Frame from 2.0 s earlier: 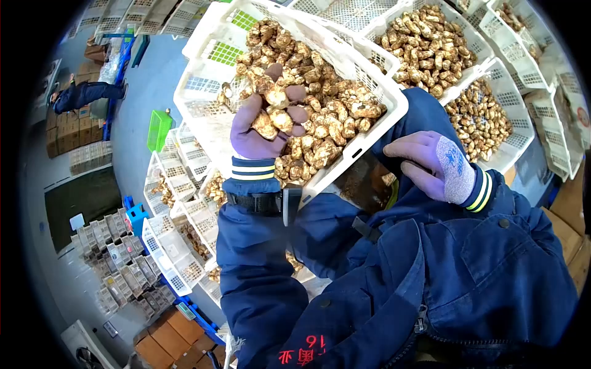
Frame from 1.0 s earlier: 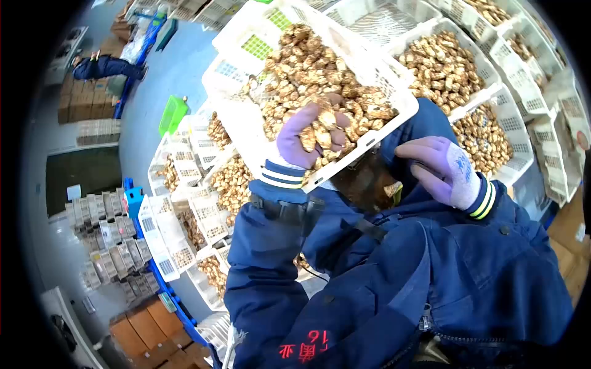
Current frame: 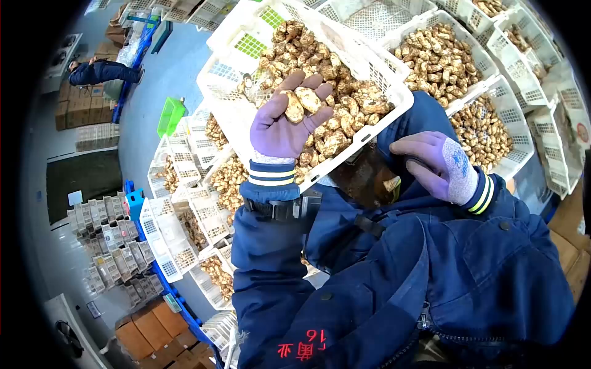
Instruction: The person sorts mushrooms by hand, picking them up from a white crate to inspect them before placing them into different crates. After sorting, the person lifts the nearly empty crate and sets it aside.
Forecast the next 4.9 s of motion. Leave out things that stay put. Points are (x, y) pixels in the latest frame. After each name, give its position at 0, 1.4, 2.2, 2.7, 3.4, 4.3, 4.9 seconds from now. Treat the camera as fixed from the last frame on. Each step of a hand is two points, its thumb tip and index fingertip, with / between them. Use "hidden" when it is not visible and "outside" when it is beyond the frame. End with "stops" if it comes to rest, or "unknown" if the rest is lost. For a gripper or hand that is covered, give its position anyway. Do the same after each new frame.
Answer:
pair of brown mushrooms: hidden hidden (307, 68) hidden hidden (307, 87) (330, 127)
left hand: (272, 94)/(301, 73) (316, 89)/(309, 83) (302, 53)/(306, 54) (306, 60)/(300, 56) (309, 75)/(297, 64) (290, 67)/(314, 69) (326, 116)/(332, 97)
right hand: (414, 166)/(398, 148) (413, 137)/(400, 123) (412, 137)/(400, 123) (417, 103)/(401, 77) (380, 91)/(366, 68) (382, 86)/(370, 59) (408, 58)/(382, 52)

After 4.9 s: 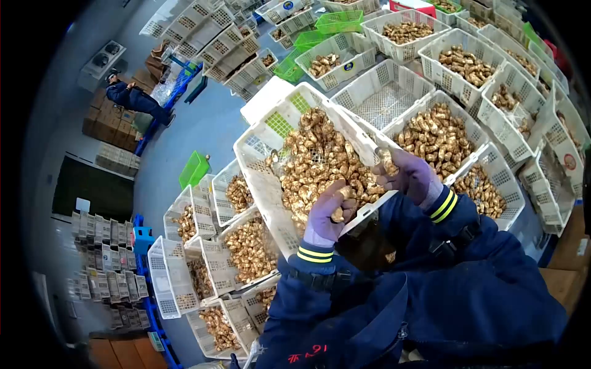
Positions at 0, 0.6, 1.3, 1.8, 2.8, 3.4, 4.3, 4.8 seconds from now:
pair of brown mushrooms: (341, 203) (345, 197) (362, 200) (363, 203) (335, 215) (330, 218) (384, 209) hidden
slender brown mushroom: (386, 161) (373, 179) (370, 171) (355, 186) (364, 195) (364, 172) (400, 180) hidden
left hand: (338, 194)/(343, 181) (349, 196)/(337, 179) (348, 201)/(358, 180) (364, 199)/(368, 186) (319, 211)/(339, 205) (315, 207)/(332, 199) (388, 208)/(388, 188) (341, 155)/(343, 145)
right hand: (395, 153)/(379, 149) (379, 183)/(365, 175) (375, 184)/(364, 171) (370, 192)/(357, 180) (360, 184)/(350, 182) (362, 176)/(356, 162) (402, 174)/(394, 163) (431, 168)/(420, 154)

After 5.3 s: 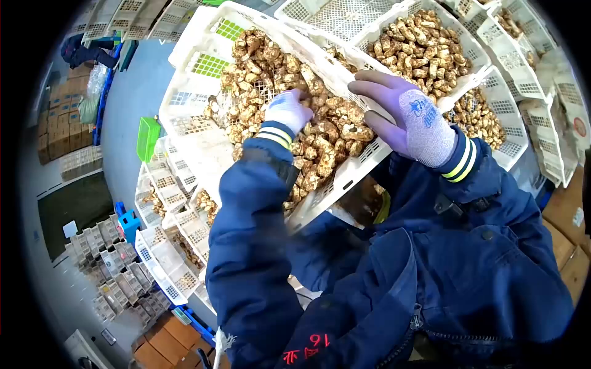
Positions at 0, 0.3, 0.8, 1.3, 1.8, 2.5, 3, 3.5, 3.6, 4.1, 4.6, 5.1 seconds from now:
handful of small mushrooms: hidden (235, 90) hidden hidden hidden hidden hidden hidden hidden hidden (235, 104) (558, 157)
left hand: (308, 108)/(300, 96) (220, 88)/(236, 75) (266, 87)/(259, 83) (276, 75)/(264, 76) (238, 87)/(228, 88) (266, 89)/(253, 85) (224, 74)/(230, 78) (255, 73)/(243, 69) (251, 72)/(241, 73) (262, 109)/(249, 98) (210, 89)/(246, 64) (567, 205)/(565, 136)
right hand: (372, 112)/(359, 86) (358, 112)/(344, 77) (341, 108)/(321, 75) (341, 110)/(322, 75) (345, 108)/(322, 77) (346, 108)/(324, 77) (346, 108)/(323, 76) (341, 106)/(322, 77) (340, 105)/(324, 76) (344, 106)/(324, 75) (345, 109)/(330, 82) (340, 111)/(331, 78)

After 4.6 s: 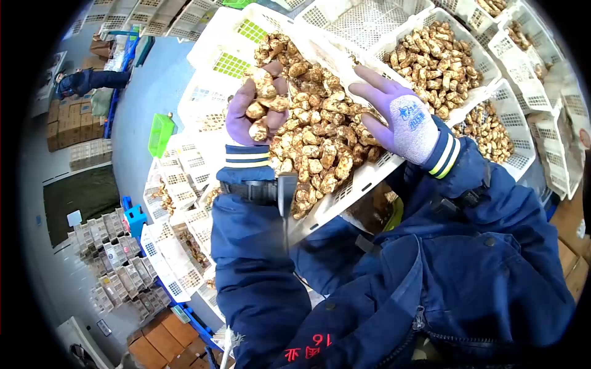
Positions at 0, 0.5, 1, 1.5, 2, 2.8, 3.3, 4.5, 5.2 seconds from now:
handful of small mushrooms: (263, 101) (560, 161) hidden hidden hidden hidden hidden hidden hidden
brown and cream mushroom: hidden hidden hidden hidden hidden (274, 85) (517, 121) hidden hidden
round-capped mushroom: hidden hidden hidden hidden hidden (270, 104) hidden (459, 101) (407, 133)
left hand: (240, 85)/(275, 65) (569, 204)/(567, 142) (242, 104)/(246, 97) (266, 120)/(258, 118) (313, 117)/(297, 100) (244, 73)/(281, 63) (499, 110)/(505, 85) (468, 110)/(456, 82) (408, 145)/(406, 109)
right hand: (368, 114)/(355, 87) (364, 116)/(356, 84) (377, 107)/(367, 82) (376, 106)/(362, 82) (374, 106)/(362, 83) (375, 108)/(364, 85) (396, 215)/(398, 201) (414, 209)/(418, 198) (498, 139)/(496, 129)

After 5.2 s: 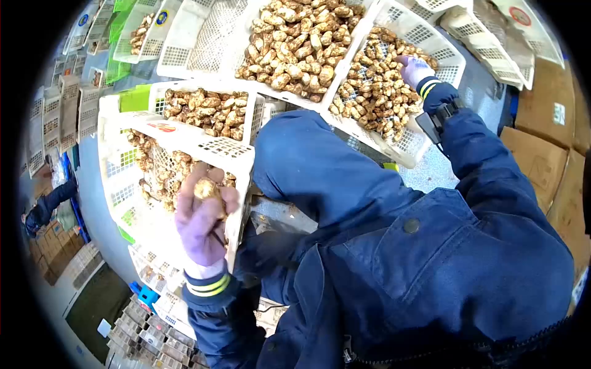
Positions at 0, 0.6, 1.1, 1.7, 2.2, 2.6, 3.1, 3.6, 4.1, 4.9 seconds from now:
round-capped mushroom: (208, 192) (212, 190) (209, 191) (212, 277) (155, 297) (153, 279) hidden hidden hidden hidden
handful of brown mushrooms: hidden hidden hidden hidden hidden hidden hidden hidden (165, 236) (181, 241)
left hand: (209, 207)/(200, 164) (210, 197)/(208, 170) (206, 197)/(201, 166) (214, 300)/(206, 252) (143, 304)/(141, 283) (143, 288)/(134, 268) (171, 270)/(163, 265) (193, 224)/(188, 206) (163, 239)/(167, 224) (176, 244)/(176, 220)
right hand: (403, 67)/(395, 57) (370, 76)/(363, 67) (380, 69)/(358, 51) (245, 302)/(216, 316) (184, 309)/(166, 317) (199, 257)/(175, 261) (239, 253)/(218, 254) (237, 241)/(218, 240) (236, 247)/(216, 246) (220, 217)/(198, 216)

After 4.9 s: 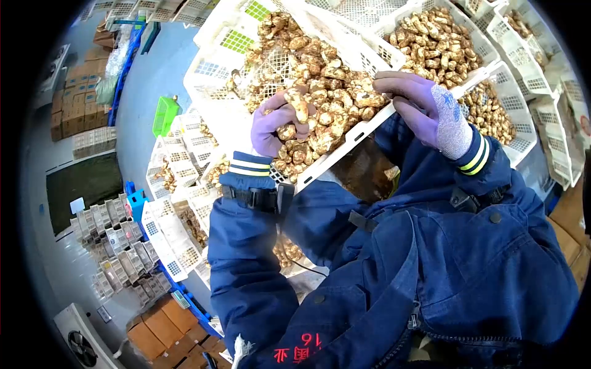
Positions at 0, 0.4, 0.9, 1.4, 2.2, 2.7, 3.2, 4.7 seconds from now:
handful of brown mushrooms: (293, 114) (259, 106) hidden hidden (318, 145) (313, 138) (323, 150) hidden
long brown and cream mushroom: hidden hidden hidden hidden (346, 112) (430, 90) hidden hidden
left hand: (289, 112)/(303, 94) (261, 95)/(270, 93) (306, 120)/(288, 111) (302, 128)/(294, 116) (325, 112)/(327, 105) (294, 136)/(305, 110) (318, 156)/(304, 127) (241, 164)/(255, 144)
right hand: (398, 99)/(381, 84) (387, 128)/(371, 114) (381, 147)/(364, 135) (384, 148)/(367, 134) (367, 132)/(353, 90) (439, 105)/(424, 83) (342, 171)/(322, 144) (341, 101)/(325, 99)

